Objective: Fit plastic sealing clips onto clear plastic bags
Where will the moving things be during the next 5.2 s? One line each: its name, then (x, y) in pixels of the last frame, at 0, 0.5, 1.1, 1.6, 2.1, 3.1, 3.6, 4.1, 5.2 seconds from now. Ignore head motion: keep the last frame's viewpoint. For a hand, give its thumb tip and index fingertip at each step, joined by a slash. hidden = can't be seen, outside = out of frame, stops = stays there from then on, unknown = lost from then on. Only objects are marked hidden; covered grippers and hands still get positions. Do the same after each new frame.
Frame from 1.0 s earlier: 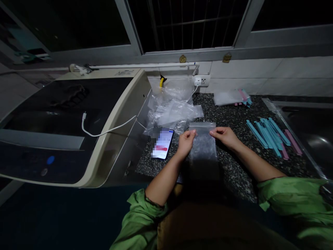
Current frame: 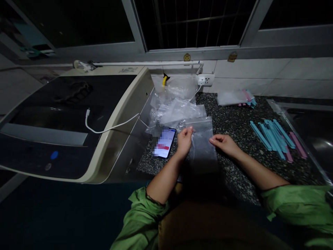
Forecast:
clear plastic bag: (201, 144) (199, 144) (198, 143) (198, 144) (203, 148) (206, 158) (204, 157) (203, 159) (203, 159)
light blue sealing clip: (261, 135) (261, 135) (261, 135) (261, 135) (261, 135) (252, 133) (220, 129) (208, 135) (208, 138)
left hand: (192, 126)/(194, 131) (190, 128)/(190, 132) (184, 125)/(187, 131) (184, 124)/(186, 128) (196, 128)/(195, 132) (203, 140)/(204, 140) (202, 140)/(203, 141) (203, 138)/(203, 141) (205, 134)/(202, 143)
right hand: (208, 140)/(212, 145) (207, 145)/(212, 150) (208, 154)/(214, 159) (210, 159)/(215, 163) (244, 138)/(246, 141) (253, 137)/(259, 140) (226, 134)/(228, 135) (217, 140)/(216, 139) (213, 144)/(214, 141)

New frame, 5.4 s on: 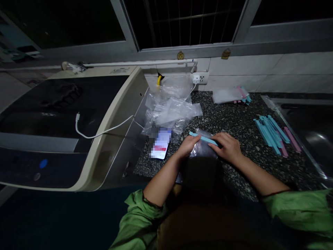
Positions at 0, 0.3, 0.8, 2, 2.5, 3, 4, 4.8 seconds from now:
left hand: (203, 134)/(200, 144) (205, 136)/(202, 146) (207, 143)/(204, 146) (198, 129)/(199, 142) (197, 129)/(199, 141) (196, 129)/(199, 141) stops

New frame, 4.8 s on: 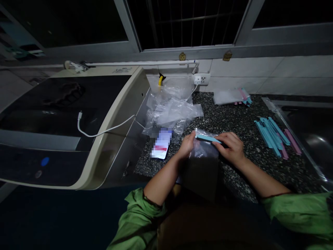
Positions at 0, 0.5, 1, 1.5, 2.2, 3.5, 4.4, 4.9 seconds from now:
clear plastic bag: (202, 162) (202, 163) (202, 163) (202, 162) (202, 161) (200, 157) (195, 154) (195, 153)
light blue sealing clip: (208, 138) (208, 138) (209, 138) (210, 137) (214, 136) (224, 134) (216, 133) (217, 132)
left hand: (196, 128)/(198, 139) (196, 128)/(198, 139) (195, 128)/(198, 139) (195, 128)/(197, 139) (193, 128)/(197, 139) (188, 125)/(192, 135) (180, 128)/(186, 137) (179, 128)/(185, 137)
right hand: (213, 141)/(213, 139) (214, 141)/(214, 139) (216, 140)/(216, 138) (217, 139)/(216, 137) (221, 138)/(220, 136) (235, 133)/(234, 131) (227, 134)/(225, 130) (232, 130)/(228, 128)

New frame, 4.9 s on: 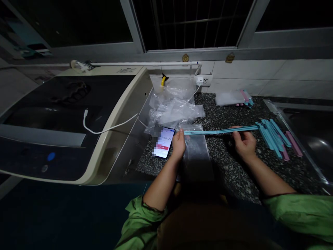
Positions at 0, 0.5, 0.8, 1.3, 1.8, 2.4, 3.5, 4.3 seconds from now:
light blue sealing clip: (219, 132) (220, 130) (220, 129) (222, 130) (224, 133) (225, 136) (227, 135) (221, 138)
left hand: (181, 127)/(187, 137) (180, 127)/(187, 135) (180, 127)/(187, 135) (183, 127)/(188, 134) (184, 127)/(189, 135) (187, 127)/(191, 136) (200, 138)/(201, 137) (199, 137)/(196, 139)
right hand: (233, 131)/(230, 129) (236, 127)/(233, 126) (235, 128)/(234, 127) (232, 129)/(230, 128) (222, 134)/(222, 131) (219, 136)/(221, 135) (222, 134)/(223, 133) (217, 138)/(217, 138)

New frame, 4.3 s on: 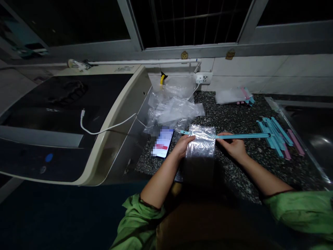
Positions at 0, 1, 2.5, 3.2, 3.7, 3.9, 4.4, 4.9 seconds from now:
light blue sealing clip: (221, 137) (220, 136) (215, 137) (207, 136) (205, 135) (204, 135) stops

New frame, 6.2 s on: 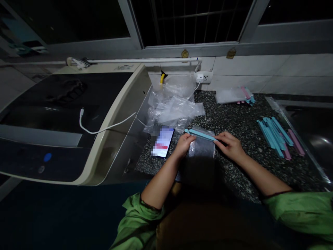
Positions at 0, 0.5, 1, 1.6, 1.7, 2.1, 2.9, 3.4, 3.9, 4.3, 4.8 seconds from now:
clear plastic bag: (200, 156) (200, 156) (201, 156) (206, 157) (206, 157) (206, 157) (206, 158) (206, 158) (207, 147) (210, 144) (218, 135)
light blue sealing clip: (201, 135) (201, 135) (201, 135) (206, 137) (206, 137) (206, 137) (206, 137) (206, 137) (213, 130) (216, 127) (226, 120)
left hand: (197, 136)/(194, 140) (196, 134)/(192, 140) (193, 130)/(190, 139) (198, 133)/(194, 138) (198, 133)/(194, 137) (194, 133)/(192, 136) (196, 133)/(194, 137) (197, 133)/(194, 138) (203, 139)/(199, 145) stops
right hand: (215, 141)/(211, 138) (215, 141)/(211, 138) (215, 141)/(212, 138) (215, 141)/(215, 141) (215, 141)/(214, 141) (214, 141)/(213, 140) (214, 141)/(212, 139) (215, 141)/(212, 138) (221, 136)/(219, 134) (224, 133)/(222, 131) (232, 127)/(232, 124)

